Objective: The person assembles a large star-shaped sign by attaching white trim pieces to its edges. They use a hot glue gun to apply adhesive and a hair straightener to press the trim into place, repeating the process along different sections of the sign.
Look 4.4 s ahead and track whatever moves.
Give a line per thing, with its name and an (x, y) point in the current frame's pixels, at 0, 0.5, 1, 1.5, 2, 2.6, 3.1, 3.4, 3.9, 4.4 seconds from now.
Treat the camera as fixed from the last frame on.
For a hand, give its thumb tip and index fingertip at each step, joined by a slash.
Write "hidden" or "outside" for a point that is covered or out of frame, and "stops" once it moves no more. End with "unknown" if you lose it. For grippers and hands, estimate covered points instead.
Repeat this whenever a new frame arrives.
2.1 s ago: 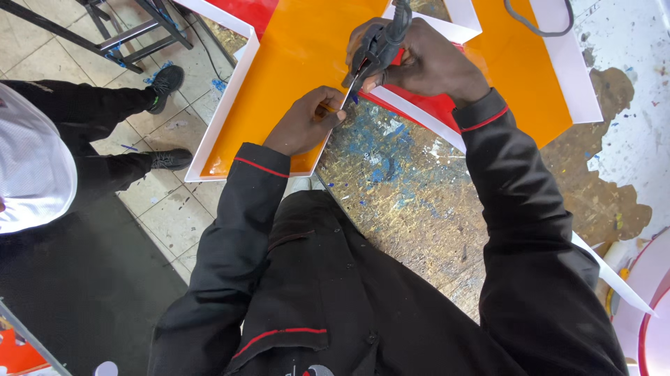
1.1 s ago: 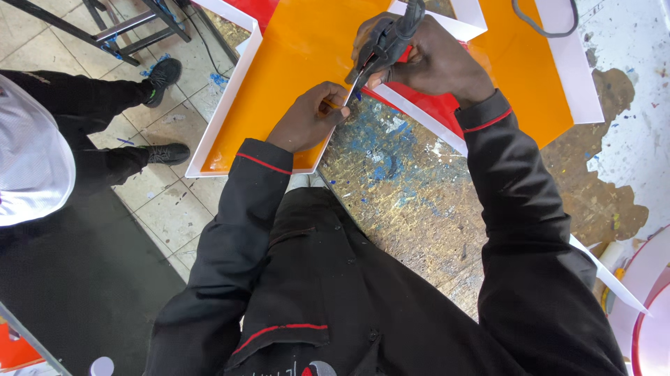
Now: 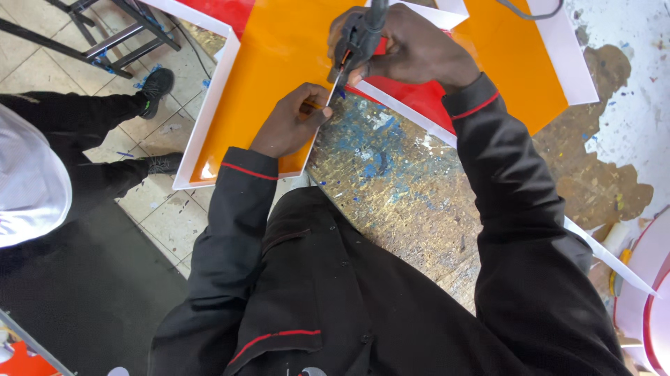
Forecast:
black hair straightener: (359, 39) (361, 42) (371, 38) (364, 44) (364, 45) (362, 46) (352, 46) (361, 49) stops
left hand: (331, 110)/(328, 102) (340, 113)/(326, 104) (330, 109)/(321, 99) (330, 109)/(322, 96) (331, 107)/(322, 101) (333, 107)/(322, 102) (334, 105)/(324, 102) (334, 104)/(324, 101) (334, 104)/(324, 100) (328, 101)/(305, 122)

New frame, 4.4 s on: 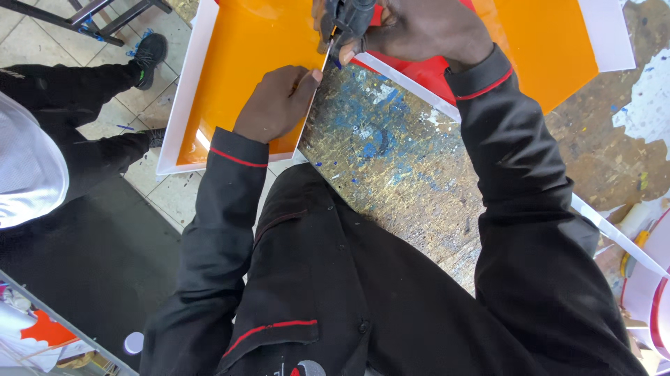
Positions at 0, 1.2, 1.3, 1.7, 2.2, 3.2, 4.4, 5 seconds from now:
black hair straightener: (351, 16) (349, 22) (349, 22) (346, 18) (341, 14) (347, 17) (339, 23) (339, 20)
long white trim strip: (448, 110) (447, 108) (446, 108) (435, 101) (477, 133) (462, 133) (465, 133) (473, 137)
left hand: (321, 73)/(297, 97) (352, 51)/(323, 42) (349, 52)/(323, 44) (349, 50)/(326, 33) (347, 48)/(322, 19) (334, 86)/(314, 44) (316, 83)/(318, 58) (317, 85)/(317, 75)

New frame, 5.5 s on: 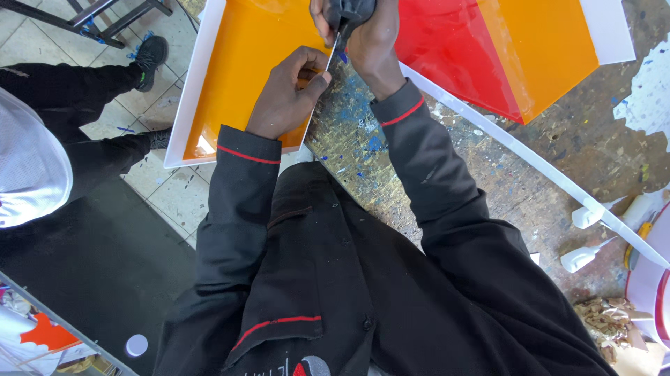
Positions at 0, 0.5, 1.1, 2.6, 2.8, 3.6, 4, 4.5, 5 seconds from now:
black hair straightener: (350, 13) (355, 15) (358, 15) (362, 12) (353, 10) (369, 6) (376, 4) stops
long white trim strip: (477, 119) (472, 119) (471, 121) (471, 120) (470, 122) (512, 146) (488, 175) (387, 85) (375, 102)
left hand: (326, 77)/(327, 66) (326, 77)/(325, 67) (325, 77)/(325, 69) (326, 77)/(324, 68) (325, 75)/(323, 68) (325, 72)/(326, 61) (328, 71)/(329, 54) stops
right hand: (382, 6)/(317, 11) (392, 10)/(323, 14) (395, 5)/(328, 20) (404, 6)/(328, 1) outside/(327, 7) unknown

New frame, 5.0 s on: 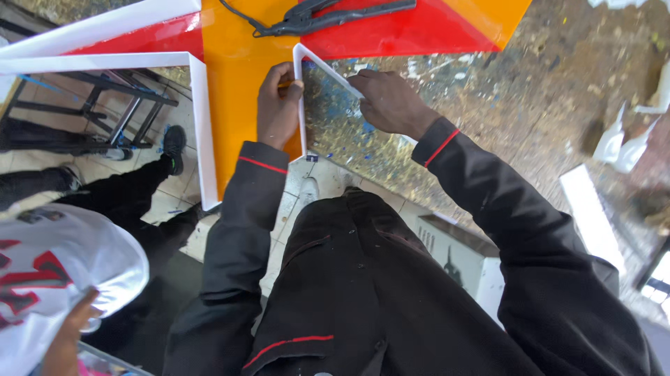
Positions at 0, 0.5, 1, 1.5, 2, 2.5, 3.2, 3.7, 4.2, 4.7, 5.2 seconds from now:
long white trim strip: (351, 90) (374, 170) (356, 183) (340, 188) (337, 190) (338, 189) (332, 173) (329, 164) stops
left hand: (299, 83)/(297, 67) (299, 82)/(298, 70) (299, 83)/(300, 74) (301, 84)/(299, 75) (297, 88)/(299, 72) (296, 87)/(297, 72) (297, 81)/(300, 70) (295, 73)/(298, 65) (296, 73)/(299, 66) (299, 73)/(291, 59) (297, 65)/(292, 64)
right hand: (366, 98)/(350, 82) (347, 120)/(337, 98) (337, 131)/(330, 115) (323, 135)/(314, 96) (322, 134)/(312, 94) (321, 134)/(311, 95) (311, 89)/(305, 74) (312, 79)/(306, 69) (310, 84)/(307, 77) (312, 82)/(306, 97) (314, 84)/(311, 70)

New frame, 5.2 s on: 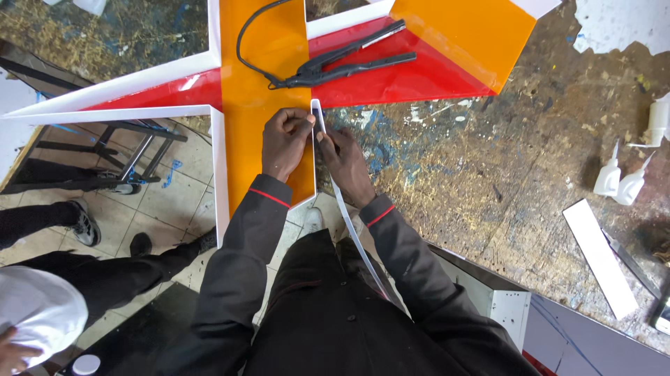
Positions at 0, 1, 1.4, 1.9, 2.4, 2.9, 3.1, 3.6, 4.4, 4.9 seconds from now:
long white trim strip: (342, 206) (340, 203) (338, 200) (340, 198) (339, 207) (339, 212) (338, 206) (340, 208) (336, 192) (333, 185)
left hand: (311, 118)/(306, 117) (322, 118)/(307, 110) (322, 119)/(304, 112) (323, 119)/(300, 112) (318, 121)/(298, 117) (315, 114)/(294, 110) (319, 117)/(301, 105) (316, 122)/(308, 107) stops
right hand: (326, 134)/(323, 120) (322, 134)/(317, 144) (338, 118)/(331, 110) (329, 134)/(323, 113) outside (333, 144)/(329, 114) (319, 136)/(321, 105) (319, 137)/(318, 100) (317, 130)/(316, 99) (308, 138)/(312, 102)

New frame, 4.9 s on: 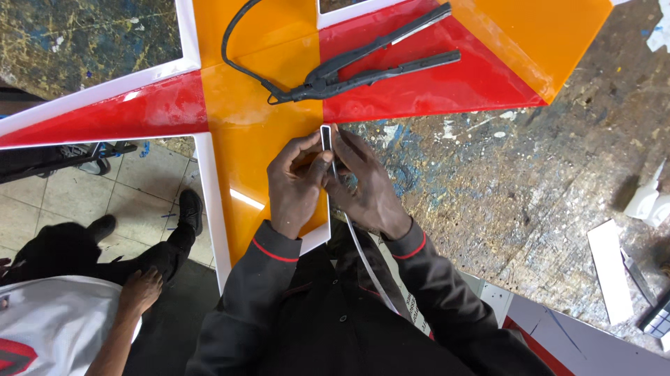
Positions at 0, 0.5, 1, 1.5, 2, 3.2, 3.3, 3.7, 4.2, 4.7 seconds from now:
long white trim strip: (354, 235) (353, 224) (357, 217) (358, 222) (354, 224) (356, 238) stops
right hand: (323, 177)/(328, 128) (329, 178)/(335, 124) (320, 174)/(337, 123) (320, 178)/(339, 125) (319, 178)/(339, 128) (324, 179)/(339, 130) (324, 183)/(341, 134) (342, 193)/(346, 157) (345, 177)/(343, 148) (348, 174)/(345, 147)

